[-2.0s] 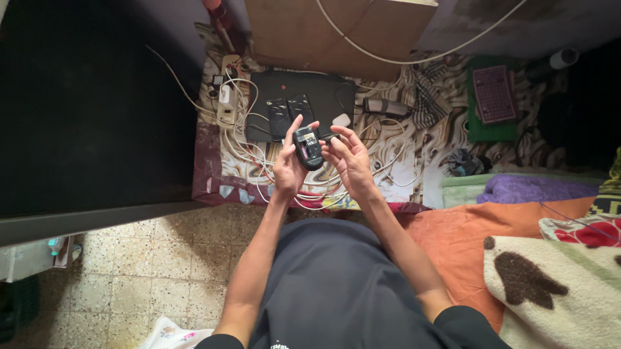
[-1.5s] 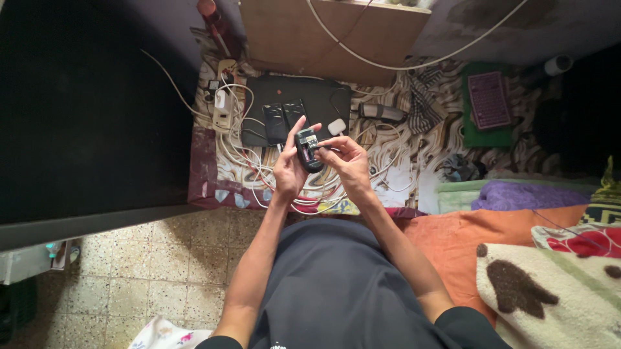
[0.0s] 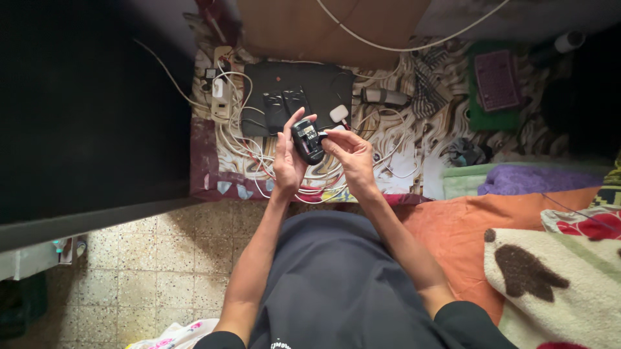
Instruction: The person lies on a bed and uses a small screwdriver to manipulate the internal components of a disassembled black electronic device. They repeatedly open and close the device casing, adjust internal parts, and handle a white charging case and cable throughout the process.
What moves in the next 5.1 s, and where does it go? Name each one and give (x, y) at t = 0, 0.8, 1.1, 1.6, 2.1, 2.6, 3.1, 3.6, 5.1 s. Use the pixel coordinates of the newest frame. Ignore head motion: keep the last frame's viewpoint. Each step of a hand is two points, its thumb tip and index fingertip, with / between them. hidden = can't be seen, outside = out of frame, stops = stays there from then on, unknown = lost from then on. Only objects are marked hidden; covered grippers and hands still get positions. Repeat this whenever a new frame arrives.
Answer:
black wireless mouse: (309, 142) (304, 148) (303, 149) (293, 148) (288, 146) (288, 146) (290, 145) (292, 145) (297, 141)
small black battery cover: (322, 137) (309, 151) (307, 153) (294, 155) (290, 154) (292, 154) (292, 153) (294, 151) (301, 149)
left hand: (276, 131)/(299, 109) (277, 140)/(300, 117) (277, 142)/(298, 119) (279, 145)/(282, 123) (274, 144)/(276, 122) (286, 143)/(281, 122) (264, 137)/(281, 117) (269, 140)/(284, 118) (288, 142)/(287, 121)
right hand: (325, 143)/(327, 131) (311, 155)/(312, 144) (309, 155)/(310, 145) (294, 167)/(293, 152) (295, 170)/(294, 157) (295, 175)/(293, 157) (296, 172)/(296, 151) (296, 167)/(297, 145) (299, 159)/(305, 146)

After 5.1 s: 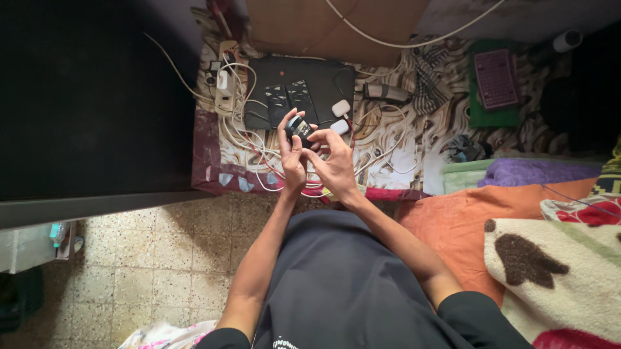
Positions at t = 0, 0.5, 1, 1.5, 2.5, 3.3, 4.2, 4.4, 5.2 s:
black wireless mouse: (302, 134) (299, 138) (298, 139) (297, 140) (309, 136) (322, 124) (320, 116) stops
small black battery cover: (306, 142) (313, 142) (324, 130) (324, 132) (328, 130) (344, 117) (324, 122) stops
left hand: (293, 134)/(292, 113) (288, 134)/(288, 113) (295, 142)/(288, 113) (296, 140)/(288, 113) (305, 139)/(300, 114) (324, 138)/(309, 101) (332, 136)/(307, 95) (333, 139)/(308, 96) (312, 121)/(302, 99)
right hand: (304, 152)/(310, 139) (309, 145)/(312, 141) (329, 135)/(330, 121) (326, 137)/(326, 125) (322, 140)/(328, 125) (340, 122)/(345, 104) (328, 126)/(329, 116) (327, 127)/(327, 119) (318, 134)/(320, 121)

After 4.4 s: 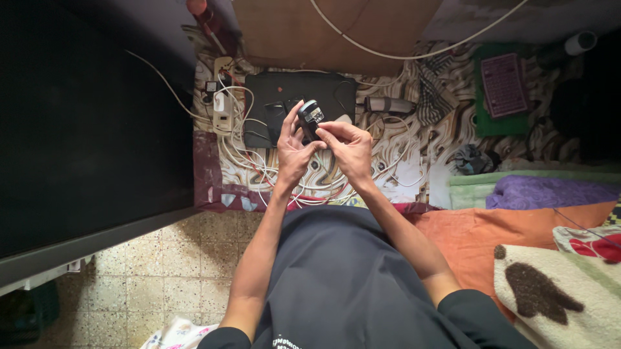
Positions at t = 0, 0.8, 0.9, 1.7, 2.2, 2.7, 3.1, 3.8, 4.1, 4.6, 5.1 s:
black wireless mouse: (313, 121) (311, 120) (308, 122) (309, 129) (308, 128) (314, 137) (317, 140) (312, 138) stops
small black battery cover: (315, 129) (316, 127) (316, 128) (314, 135) (311, 135) (316, 145) (319, 148) (313, 147) stops
left hand: (328, 144)/(301, 102) (306, 128)/(295, 105) (302, 125)/(293, 107) (299, 130)/(288, 118) (299, 129)/(292, 111) (309, 134)/(304, 113) (310, 136)/(307, 114) (307, 137)/(300, 115) stops
right hand: (321, 133)/(321, 125) (312, 140)/(312, 128) (311, 142)/(319, 123) (314, 138)/(319, 123) (316, 137)/(321, 124) (322, 138)/(324, 130) (324, 139)/(328, 131) (318, 143)/(318, 138) (316, 142)/(316, 140) (319, 141)/(319, 140) (311, 150)/(314, 141)

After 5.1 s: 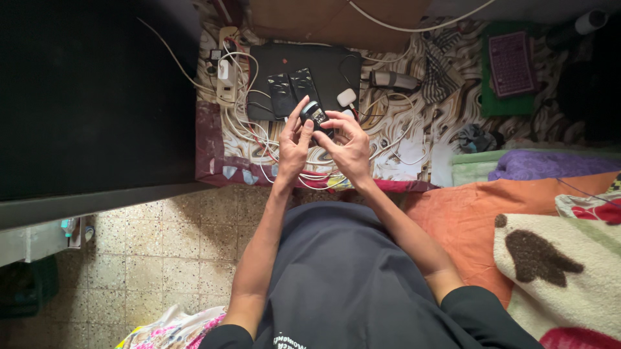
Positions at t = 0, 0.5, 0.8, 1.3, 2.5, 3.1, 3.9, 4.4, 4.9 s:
small black battery cover: (320, 130) (323, 130) (328, 130) (336, 130) (318, 123) hidden hidden hidden hidden
left hand: (312, 122)/(306, 98) (317, 127)/(303, 100) (324, 129)/(309, 101) (327, 121)/(310, 94) (301, 111)/(306, 88) (313, 125)/(306, 92) (312, 120)/(315, 96) (315, 119)/(308, 93) (318, 119)/(312, 112)
right hand: (318, 134)/(321, 126) (314, 139)/(324, 126) (326, 139)/(329, 125) (331, 129)/(335, 122) (318, 120)/(319, 115) (322, 124)/(337, 104) (318, 132)/(326, 97) (323, 127)/(328, 101) (333, 118)/(336, 102)

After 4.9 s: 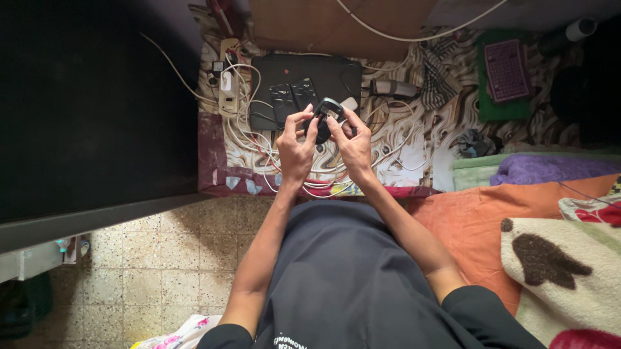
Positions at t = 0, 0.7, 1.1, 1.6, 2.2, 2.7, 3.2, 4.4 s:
black wireless mouse: (325, 120) (326, 121) (325, 122) (323, 125) (322, 127) (321, 129) (316, 133) (313, 134)
left hand: (316, 121)/(310, 114) (319, 126)/(314, 118) (313, 123)/(307, 112) (316, 126)/(309, 117) (315, 127)/(311, 118) (310, 128)/(313, 122) (310, 134)/(310, 126) (309, 135)/(303, 110)
right hand: (331, 120)/(333, 104) (327, 123)/(332, 106) (328, 123)/(332, 105) (325, 126)/(328, 108) (323, 128)/(327, 111) (321, 130)/(325, 113) (318, 133)/(320, 115) (318, 133)/(316, 116)

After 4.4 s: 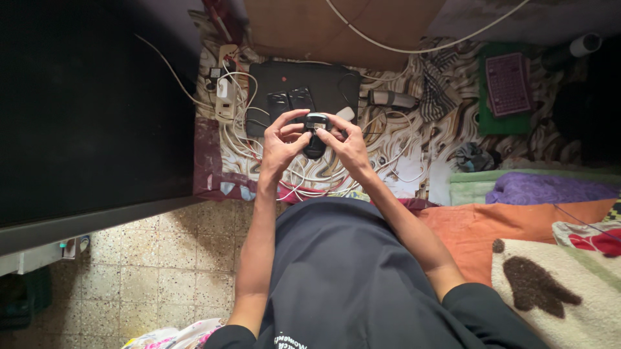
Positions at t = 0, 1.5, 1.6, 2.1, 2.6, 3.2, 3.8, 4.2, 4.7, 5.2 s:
black wireless mouse: (315, 135) (317, 133) (317, 132) (318, 132) (316, 130) (318, 133) (334, 129) stops
small black battery cover: hidden (339, 129) (341, 128) (342, 129) (339, 131) (333, 128) (327, 124) (327, 121) (327, 122) (325, 127)
left hand: (311, 137)/(306, 111) (311, 136)/(307, 109) (311, 135)/(308, 109) (315, 134)/(307, 107) (314, 130)/(307, 107) (321, 138)/(304, 107) (328, 130)/(318, 113) (323, 127)/(320, 118) (326, 127)/(319, 115) (324, 129)/(318, 113)
right hand: (320, 134)/(319, 118) (343, 137)/(337, 119) (343, 134)/(340, 117) (350, 127)/(346, 121) (347, 130)/(344, 126) (345, 130)/(346, 133) (339, 129)/(336, 127) (336, 128)/(333, 129) (337, 126)/(334, 123) (336, 126)/(333, 123)

